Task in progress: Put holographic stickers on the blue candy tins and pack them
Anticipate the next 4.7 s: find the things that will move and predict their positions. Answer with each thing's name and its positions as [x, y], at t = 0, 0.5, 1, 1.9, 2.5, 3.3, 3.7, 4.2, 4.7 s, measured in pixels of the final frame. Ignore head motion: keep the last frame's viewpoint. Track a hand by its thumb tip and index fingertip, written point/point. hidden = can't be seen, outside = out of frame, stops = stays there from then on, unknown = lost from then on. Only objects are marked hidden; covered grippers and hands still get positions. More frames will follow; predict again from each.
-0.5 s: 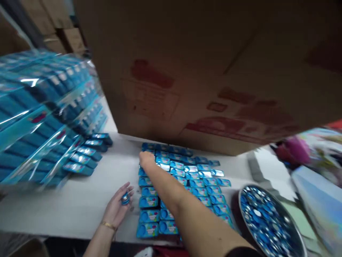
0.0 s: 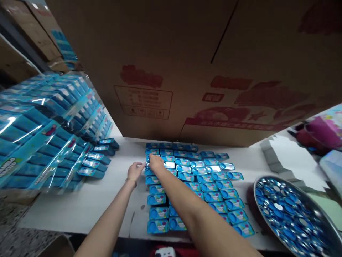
metal bowl of blue caps: [294, 218] [294, 218] [294, 218] outside [306, 248] hidden hidden hidden hidden
holographic sticker sheet: [334, 168] [334, 168] [334, 168] [334, 168] [334, 168] [334, 168] outside outside outside
handful of blue caps: [141, 181] [160, 167] hidden hidden hidden hidden hidden hidden hidden
right hand: [149, 166]/[149, 159] [172, 174]/[171, 167] outside outside [315, 248]/[310, 245] unknown

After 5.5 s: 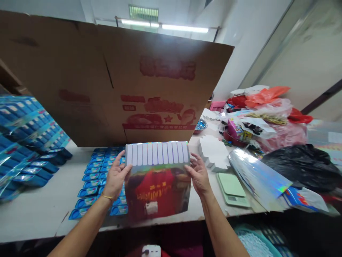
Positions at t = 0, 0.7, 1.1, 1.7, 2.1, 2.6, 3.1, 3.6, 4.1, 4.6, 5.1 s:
holographic sticker sheet: [158, 180] [120, 183] [115, 192] [145, 189] [121, 178] [105, 181] [99, 180] stops
holographic sticker strip: hidden hidden hidden hidden hidden [85, 171] [89, 156] [96, 150] stops
left hand: [133, 164]/[125, 152] [78, 167]/[85, 166] [100, 173]/[106, 170] [120, 165]/[122, 170] [96, 167]/[98, 170] [86, 168]/[90, 170] [82, 156]/[85, 156] [92, 150]/[92, 149] [89, 155]/[90, 154] [90, 171]/[90, 172] [90, 169]/[90, 170]
right hand: [188, 165]/[191, 154] [135, 169]/[139, 163] [114, 174]/[110, 172] [160, 155]/[163, 160] [99, 170]/[96, 167] [86, 167]/[85, 169] [91, 152]/[94, 154] [100, 148]/[101, 150] [103, 148]/[103, 148] [95, 172]/[93, 171] [93, 166]/[92, 165]

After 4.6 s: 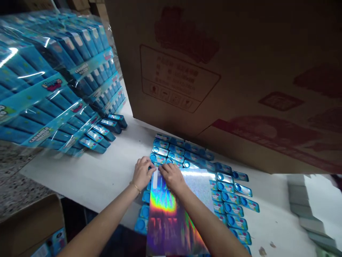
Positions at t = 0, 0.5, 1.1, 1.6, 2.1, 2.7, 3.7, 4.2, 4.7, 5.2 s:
holographic sticker strip: hidden hidden [162, 170] [157, 150] [158, 139] [162, 143] stops
holographic sticker strip: hidden hidden hidden hidden hidden hidden [158, 162] [153, 157] [161, 150] [161, 150]
left hand: [156, 168]/[154, 168] [156, 166]/[155, 167] [154, 165]/[155, 164] [151, 145]/[149, 141] [154, 140]/[152, 136] [160, 170]/[158, 167] [147, 160]/[151, 158] [148, 155]/[147, 151] [155, 168]/[155, 161] [163, 172]/[162, 172]
right hand: [161, 173]/[158, 169] [164, 170]/[162, 165] [169, 166]/[168, 170] [163, 147]/[162, 148] [164, 142]/[163, 142] [167, 168]/[165, 162] [166, 161]/[165, 164] [160, 158]/[160, 161] [173, 169]/[171, 164] [172, 181]/[169, 180]

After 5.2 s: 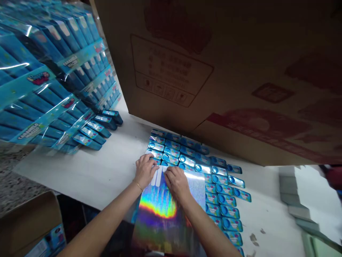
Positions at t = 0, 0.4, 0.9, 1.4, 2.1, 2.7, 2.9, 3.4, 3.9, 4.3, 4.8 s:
holographic sticker sheet: [171, 211] [171, 211] [171, 211] [171, 211] [176, 220] [193, 220] [189, 219] [189, 219] [189, 219] [189, 219] [186, 218]
holographic sticker strip: hidden [156, 153] [148, 142] [150, 144] [163, 162] [163, 162] [163, 162] [163, 162] hidden hidden hidden
holographic sticker strip: hidden hidden hidden hidden hidden [186, 192] [167, 180] [145, 171] [148, 160] [149, 159] [155, 154]
left hand: [159, 166]/[157, 166] [147, 152]/[151, 150] [147, 142]/[146, 137] [144, 148]/[146, 145] [167, 173]/[167, 174] [171, 176]/[170, 177] [157, 178]/[161, 174] [140, 170]/[140, 164] [142, 157]/[142, 153] [140, 161]/[145, 157] [172, 181]/[170, 175]
right hand: [167, 174]/[165, 174] [168, 152]/[166, 155] [159, 144]/[157, 147] [165, 150]/[160, 146] [174, 177]/[172, 175] [190, 190]/[187, 190] [180, 185]/[178, 185] [153, 172]/[151, 173] [153, 162]/[152, 163] [154, 168]/[150, 162] [180, 177]/[175, 171]

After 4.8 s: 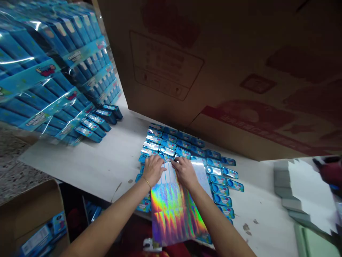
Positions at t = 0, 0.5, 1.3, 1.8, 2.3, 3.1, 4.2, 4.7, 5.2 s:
holographic sticker sheet: [179, 201] [186, 206] [195, 203] [195, 203] [195, 203] [197, 206] [199, 203] stops
holographic sticker strip: hidden hidden [157, 178] [142, 161] [145, 161] [149, 161] [149, 161] [149, 161] hidden
holographic sticker strip: hidden hidden hidden hidden hidden hidden [176, 182] [150, 180] [145, 171]
left hand: [167, 169]/[166, 164] [172, 168]/[172, 164] [151, 180]/[150, 171] [136, 158]/[136, 153] [138, 158]/[140, 155] [179, 174]/[177, 162] [172, 194]/[168, 174] [142, 178]/[145, 177] [138, 169]/[140, 171]
right hand: [175, 166]/[171, 160] [187, 177]/[183, 175] [166, 176]/[165, 178] [149, 162]/[150, 160] [150, 167]/[148, 161] [198, 168]/[195, 161] [183, 180]/[183, 182] [156, 179]/[159, 182] [153, 171]/[152, 173]

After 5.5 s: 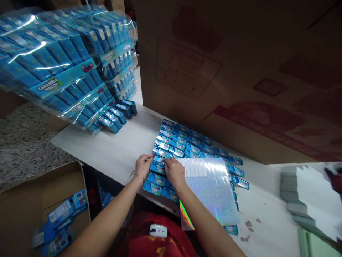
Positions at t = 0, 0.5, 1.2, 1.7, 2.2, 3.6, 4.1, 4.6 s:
holographic sticker strip: hidden hidden [220, 171] [175, 174] [156, 166] [160, 167] stops
holographic sticker strip: hidden hidden hidden hidden hidden hidden [215, 179] [156, 175]
left hand: [154, 157]/[154, 155] [183, 171]/[183, 159] [201, 175]/[198, 161] [172, 172]/[169, 164] [152, 163]/[151, 156] unknown
right hand: [167, 163]/[164, 159] [207, 163]/[203, 157] [230, 174]/[225, 177] [185, 175]/[182, 176] [163, 168]/[161, 170] [219, 168]/[214, 163] [229, 181]/[226, 186] [164, 177]/[162, 180]

